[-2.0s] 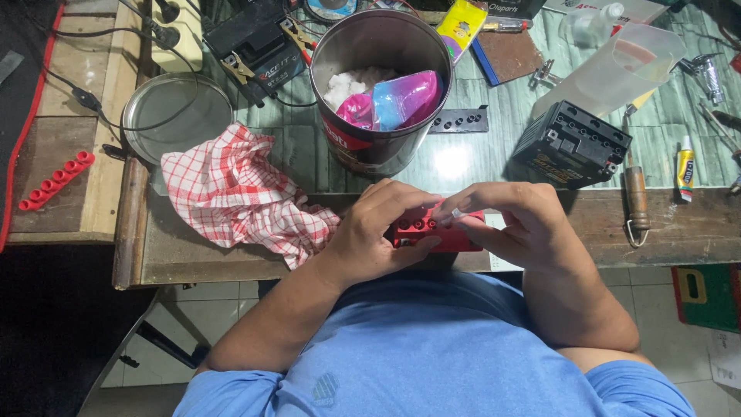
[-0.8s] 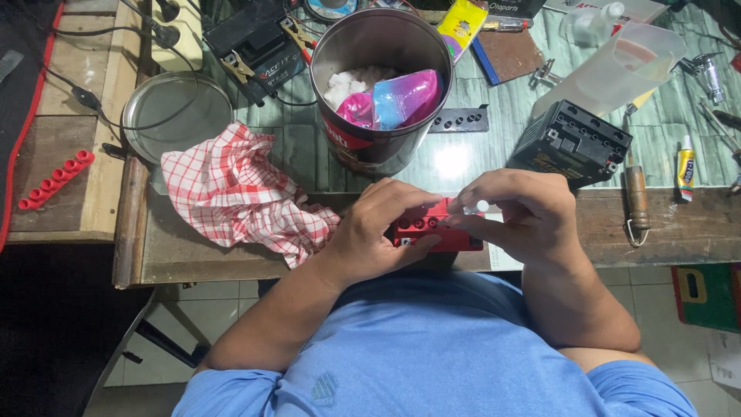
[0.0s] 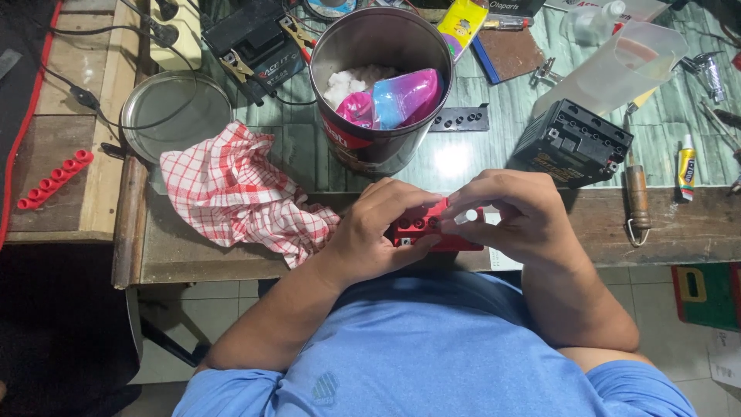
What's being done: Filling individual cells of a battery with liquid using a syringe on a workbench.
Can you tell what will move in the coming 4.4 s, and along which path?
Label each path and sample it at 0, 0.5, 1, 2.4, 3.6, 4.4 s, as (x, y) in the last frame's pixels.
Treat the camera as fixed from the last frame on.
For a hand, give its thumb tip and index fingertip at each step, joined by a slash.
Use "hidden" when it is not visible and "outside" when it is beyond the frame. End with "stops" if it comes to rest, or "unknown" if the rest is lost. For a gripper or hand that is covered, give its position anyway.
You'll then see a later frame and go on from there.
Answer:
left hand: (441, 244)/(441, 198) (442, 242)/(442, 199) (456, 245)/(456, 203) (452, 232)/(451, 221) stops
right hand: (457, 225)/(453, 206) (454, 223)/(447, 204) (463, 244)/(463, 198) (455, 213)/(498, 209) (474, 207)/(525, 204) (476, 206)/(519, 202)

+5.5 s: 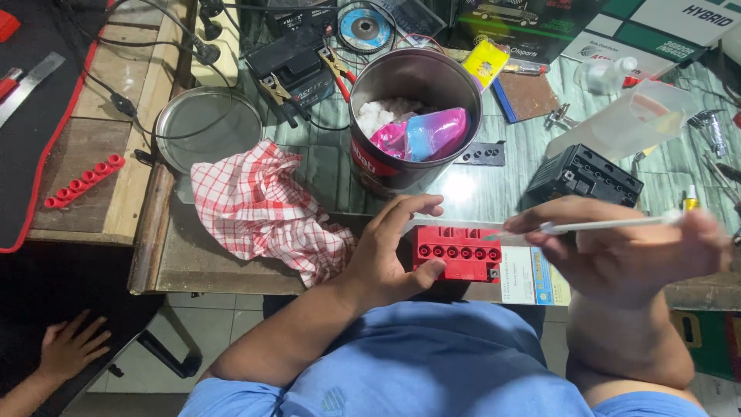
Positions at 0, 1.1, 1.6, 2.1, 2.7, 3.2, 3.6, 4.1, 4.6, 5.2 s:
small clear syringe with white plunger: (567, 228) (479, 61) (546, 219) (492, 236) (474, 240) (476, 241) (480, 241) (483, 240) (491, 242) (477, 236)
left hand: (441, 264)/(438, 199) (430, 258)/(443, 216) (424, 246)/(445, 216) (431, 252)/(450, 220) (465, 252)/(476, 222) (468, 247)/(488, 243) (463, 247)/(480, 244) (468, 252)/(482, 241) (472, 255)/(477, 246) (463, 250)/(473, 244)
right hand: (548, 224)/(530, 204) (505, 49)/(535, 41) (565, 211)/(605, 200) (497, 238)/(516, 222) (479, 250)/(477, 238) (481, 246)/(479, 242) (485, 248)/(485, 239) (488, 251)/(530, 220) (522, 241)/(575, 206) (481, 250)/(492, 222)

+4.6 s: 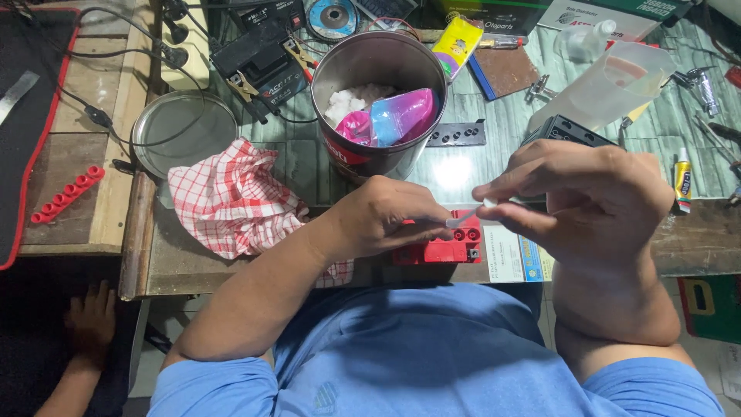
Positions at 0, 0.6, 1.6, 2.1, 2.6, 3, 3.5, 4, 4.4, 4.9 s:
small clear syringe with white plunger: (456, 220) (446, 216) (454, 215) (453, 217) (454, 216) (466, 222) (651, 27) outside (499, 7) (470, 31)
left hand: (444, 236)/(449, 226) (437, 232)/(446, 224) (434, 236)/(445, 226) (436, 239)/(440, 228) (437, 240)/(441, 227) (439, 233)/(428, 223) (420, 194)/(381, 211) (429, 205)/(400, 211) stops
right hand: (480, 216)/(528, 176) (450, 229)/(453, 200) (468, 216)/(494, 199) (479, 202)/(525, 192) (479, 214)/(505, 181) (455, 233)/(432, 227) (653, 43)/(626, 51) outside/(525, 29) outside/(511, 39) outside

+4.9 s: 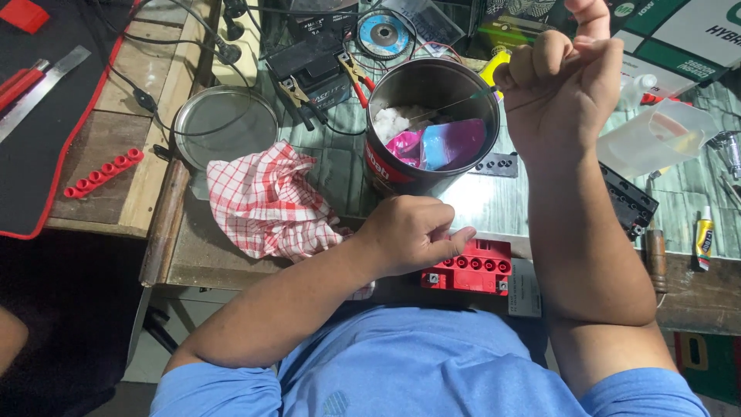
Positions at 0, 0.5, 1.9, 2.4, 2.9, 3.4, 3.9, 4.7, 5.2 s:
small clear syringe with white plunger: (535, 74) (629, 86) (492, 255) (486, 259) (484, 259) (484, 259) (478, 257) (485, 260) (489, 262)
left hand: (470, 235)/(434, 240) (462, 228)/(436, 234) (453, 223)/(442, 236) (454, 223)/(441, 236) (461, 233)/(447, 240) (475, 265)/(476, 254) (475, 264)/(476, 262) (471, 269)/(479, 263) (472, 273)/(481, 263)
right hand: (576, 47)/(565, 10) (719, 82)/(680, 19) (512, 259)/(479, 264) (496, 265)/(482, 259) (491, 263)/(487, 256) (488, 268)/(490, 264) (492, 269)/(490, 266) (499, 269)/(541, 254) (523, 275)/(560, 265)

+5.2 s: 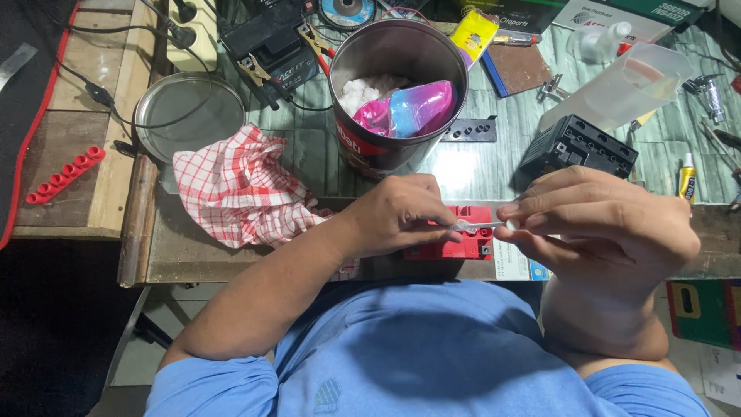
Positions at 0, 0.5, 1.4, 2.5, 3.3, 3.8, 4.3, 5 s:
left hand: (453, 241)/(461, 229) (452, 231)/(447, 229) (451, 236)/(471, 207) (449, 237)/(462, 208) (451, 232)/(459, 210) (450, 240)/(456, 219) (450, 240)/(449, 222) (451, 241)/(450, 222)
right hand: (498, 234)/(533, 219) (455, 236)/(486, 199) (495, 216)/(527, 207) (508, 211)/(529, 203) (465, 232)/(498, 202) (493, 219)/(523, 208) (500, 220)/(553, 206) (524, 215)/(580, 205)

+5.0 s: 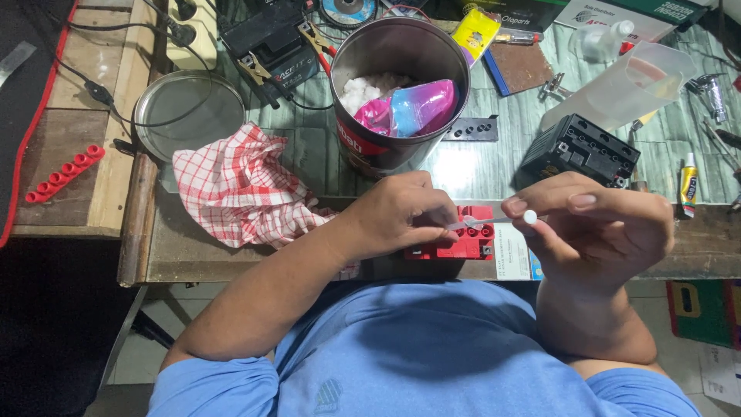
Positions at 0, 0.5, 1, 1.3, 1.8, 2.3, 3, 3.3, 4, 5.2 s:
right hand: (525, 215)/(582, 206) (500, 230)/(472, 202) (498, 218)/(487, 188) (515, 209)/(497, 192) (477, 209)/(448, 203) (519, 181)/(516, 164) (558, 170)/(564, 146) (554, 169)/(561, 150) (502, 234)/(526, 186) (479, 243)/(480, 191)

